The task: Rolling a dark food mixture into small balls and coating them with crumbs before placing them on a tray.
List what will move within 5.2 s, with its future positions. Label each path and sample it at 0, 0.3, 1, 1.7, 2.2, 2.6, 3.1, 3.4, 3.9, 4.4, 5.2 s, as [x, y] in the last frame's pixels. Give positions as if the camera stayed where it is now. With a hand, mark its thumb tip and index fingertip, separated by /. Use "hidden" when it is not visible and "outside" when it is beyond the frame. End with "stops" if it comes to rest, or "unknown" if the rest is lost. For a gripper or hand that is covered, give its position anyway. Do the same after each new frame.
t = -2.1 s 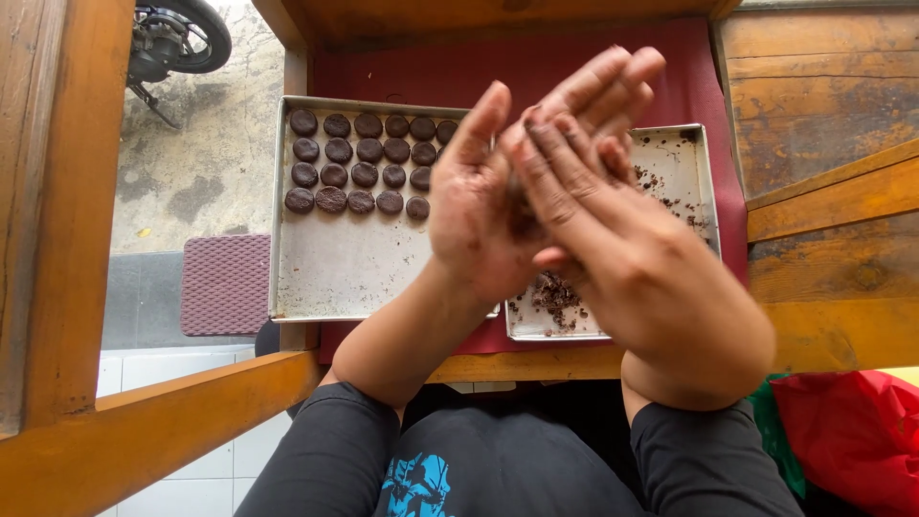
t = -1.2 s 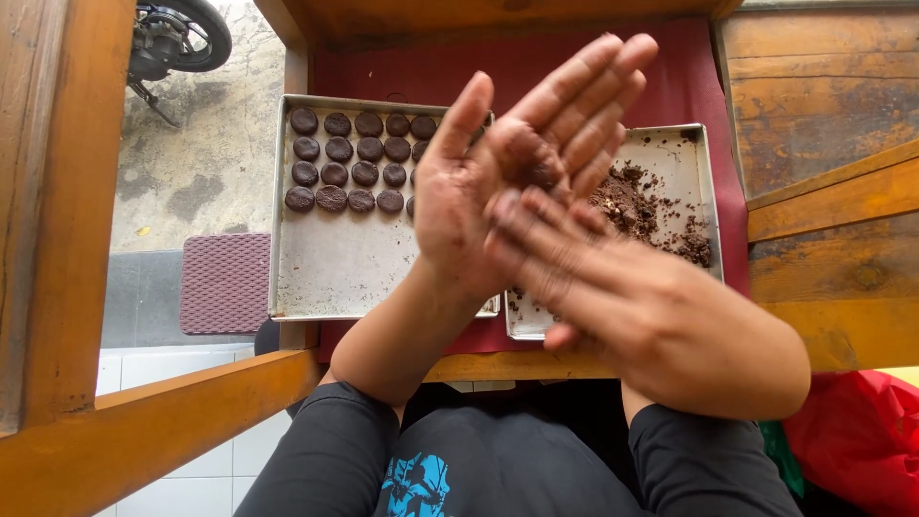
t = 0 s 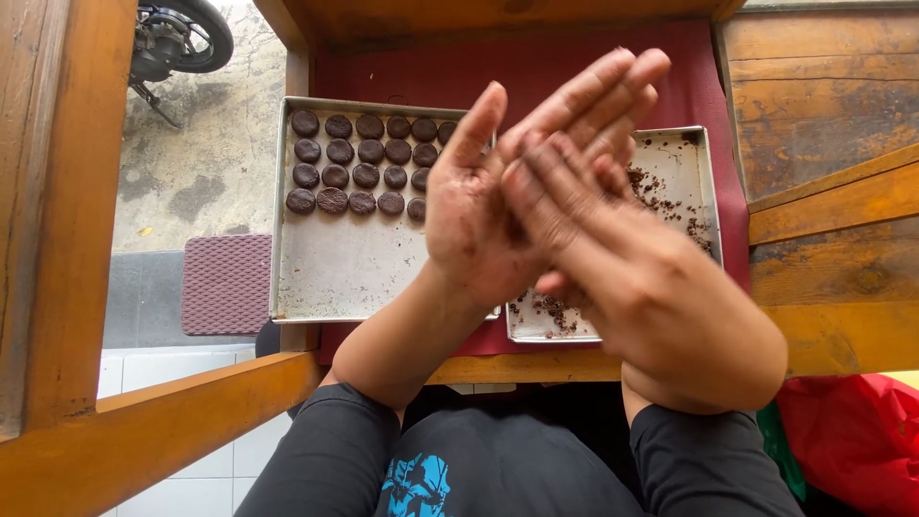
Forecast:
smooth dark chocolate dough ball: [514, 227] [521, 229] [511, 205] [502, 185] [508, 188] [512, 190] [517, 193] [511, 201] [501, 202] [501, 207] [509, 201]
left hand: [496, 87]/[624, 62] [498, 87]/[631, 67] [512, 89]/[643, 77] [500, 84]/[605, 52] [498, 87]/[622, 59] [518, 89]/[632, 73] [508, 81]/[610, 45] [497, 72]/[615, 36] [475, 74]/[603, 33] stops
right hand: [540, 285]/[506, 197] [553, 261]/[526, 171] [527, 290]/[493, 197] [552, 283]/[518, 192] [548, 260]/[507, 176] [537, 292]/[498, 200] [525, 307]/[493, 203] [569, 330]/[530, 165] [536, 335]/[496, 190] [532, 336]/[490, 197] [531, 359]/[479, 218]

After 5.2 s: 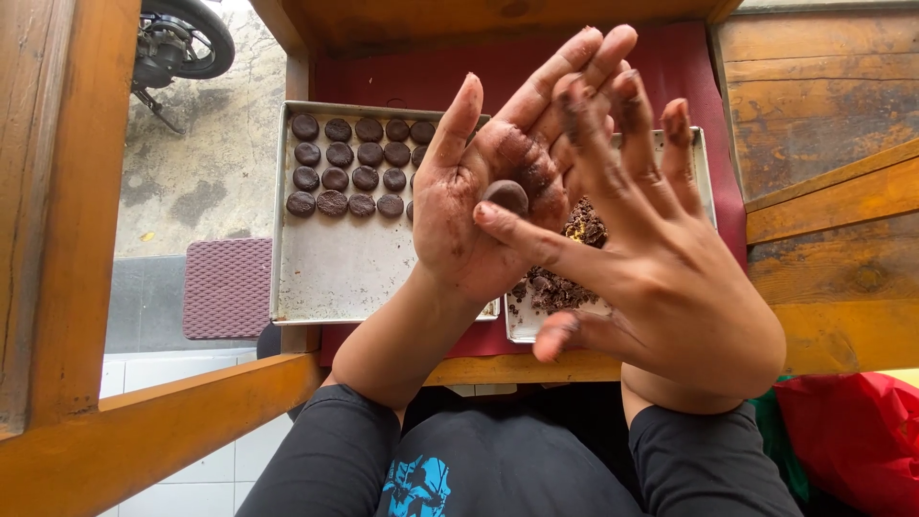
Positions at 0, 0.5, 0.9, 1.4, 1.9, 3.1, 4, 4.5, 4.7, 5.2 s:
smooth dark chocolate dough ball: [504, 201] [497, 253] [480, 221] [465, 224] [469, 222] [461, 219] [459, 208] [490, 224] [494, 226] [503, 232]
left hand: [475, 77]/[593, 36] [472, 83]/[593, 43] [464, 81]/[587, 30] [452, 82]/[580, 18] [458, 79]/[580, 14] [406, 68]/[556, 11] [435, 71]/[538, 7] [471, 76]/[581, 19] [474, 77]/[586, 20] [485, 82]/[593, 26]
right hand: [527, 356]/[474, 218] [526, 253]/[514, 243] [524, 331]/[493, 195] [518, 339]/[474, 200] [511, 333]/[471, 198] [537, 374]/[492, 198] [518, 354]/[468, 209] [503, 225]/[499, 174] [506, 220]/[498, 168] [496, 242]/[497, 170]

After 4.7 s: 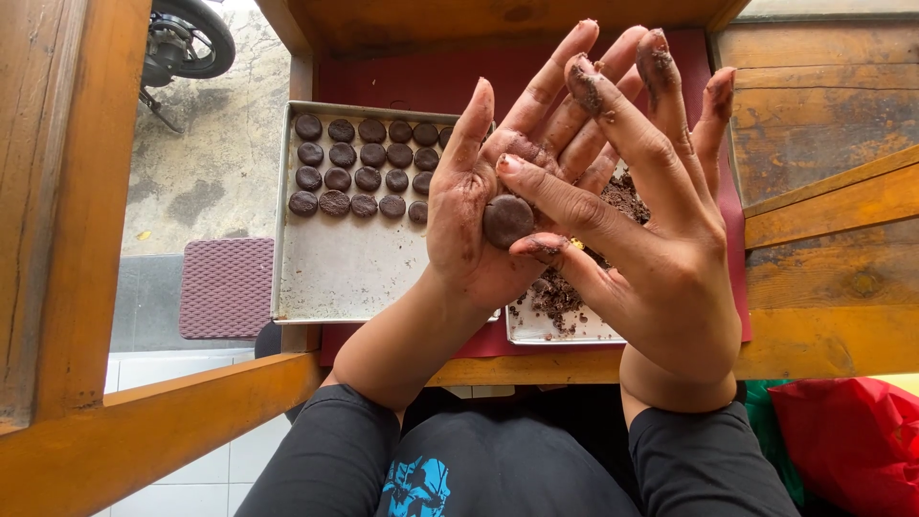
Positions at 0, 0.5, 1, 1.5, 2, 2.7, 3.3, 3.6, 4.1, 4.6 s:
smooth dark chocolate dough ball: [508, 221] [520, 224] [511, 232] [528, 235] [436, 229] [422, 244] stops
rough lump of chocolate dough: hidden hidden hidden hidden hidden hidden hidden hidden [601, 172] [631, 157]
left hand: [485, 78]/[594, 25] [495, 83]/[600, 31] [493, 87]/[604, 32] [459, 83]/[565, 27] [113, 250]/[70, 64] [243, 237]/[203, 50] [339, 212]/[362, 77] [334, 218]/[354, 84] [334, 232]/[357, 95] [348, 242]/[374, 103]
right hand: [513, 219]/[506, 168] [503, 241]/[505, 170] [517, 218]/[481, 185] [547, 205]/[532, 214] [444, 231]/[438, 226] [447, 235]/[408, 225] [622, 239]/[599, 199] [624, 230]/[607, 197] [590, 190]/[590, 160] [618, 168]/[611, 153]

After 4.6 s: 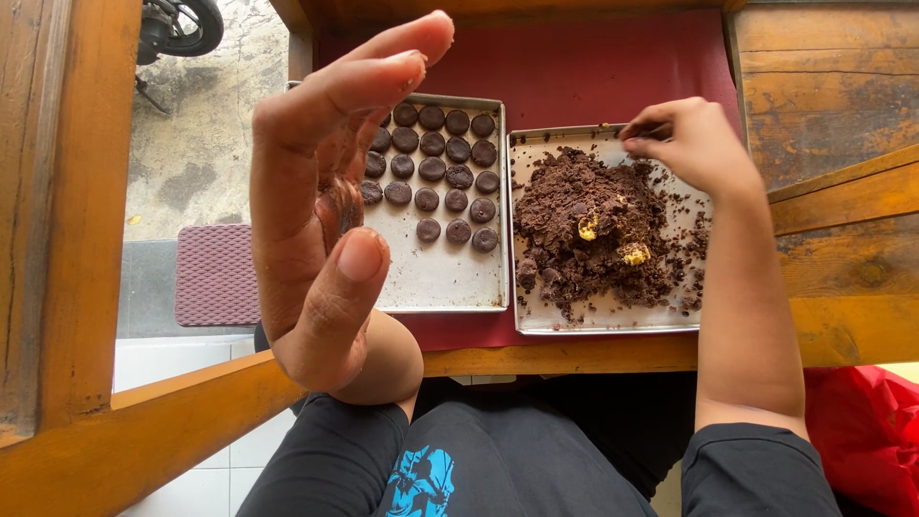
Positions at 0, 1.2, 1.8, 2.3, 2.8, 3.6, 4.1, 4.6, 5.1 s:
rough lump of chocolate dough: [642, 141] [672, 154] [561, 168] [558, 189] [562, 182] [563, 185] [564, 187] [566, 191] [554, 182]
left hand: [372, 237]/[396, 80] [586, 97]/[601, 28] [556, 86]/[623, 53] [550, 90]/[617, 67] [562, 83]/[650, 51] [572, 110]/[625, 85] [577, 118]/[637, 82] [574, 116]/[641, 81] [566, 105]/[630, 54]
right hand: [629, 152]/[621, 137] [673, 148]/[666, 125] [624, 171]/[567, 125] [567, 168]/[551, 155] [583, 185]/[564, 150] [687, 141]/[632, 165] [712, 167]/[681, 196] [692, 137]/[679, 166] [593, 199]/[563, 156]

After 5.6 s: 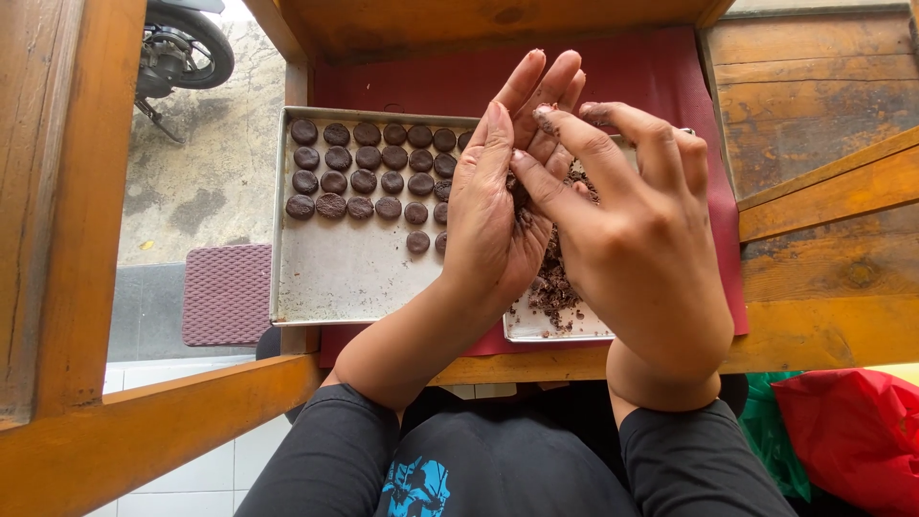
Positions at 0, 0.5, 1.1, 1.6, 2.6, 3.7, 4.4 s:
rough lump of chocolate dough: [517, 191] [506, 185] [511, 188] [514, 189] [495, 180] [516, 196] [597, 158]
left hand: [501, 108]/[540, 60] [468, 96]/[547, 47] [483, 101]/[558, 52] [489, 101]/[563, 48] [477, 110]/[531, 46] [482, 110]/[570, 47] [497, 116]/[570, 73]
right hand: [554, 172]/[516, 155] [624, 122]/[645, 71] [551, 197]/[676, 59] [574, 150]/[580, 131] [637, 129]/[669, 131] [524, 192]/[509, 183] [581, 159]/[582, 125]

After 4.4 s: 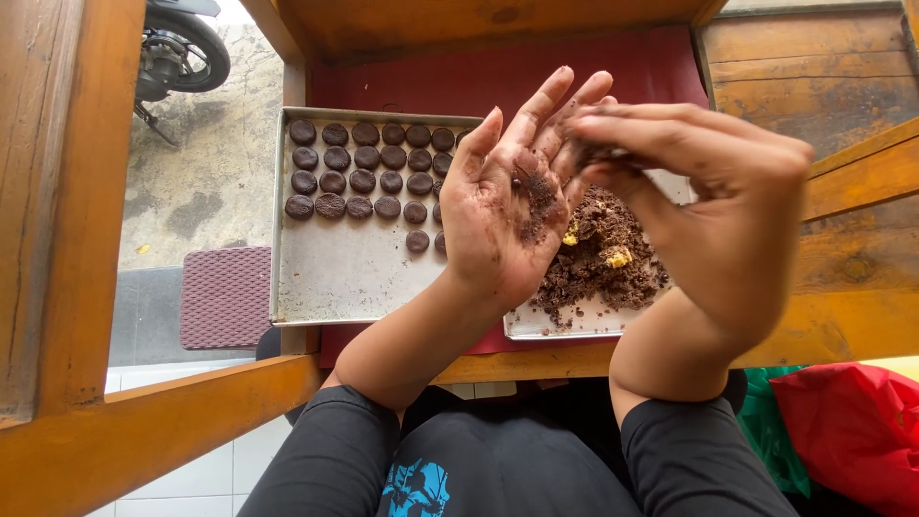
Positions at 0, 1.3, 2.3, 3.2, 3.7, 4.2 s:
rough lump of chocolate dough: [599, 152] [550, 187] [576, 178] [523, 185] [544, 190] [529, 187]
left hand: [499, 112]/[571, 70] [468, 110]/[544, 45] [493, 100]/[560, 35] [501, 87]/[582, 42] [514, 80]/[570, 26] [528, 87]/[553, 34]
right hand: [583, 154]/[584, 119] [552, 212]/[543, 197] [558, 197]/[570, 162] [534, 202]/[502, 193] [565, 178]/[541, 163] [621, 130]/[632, 108]

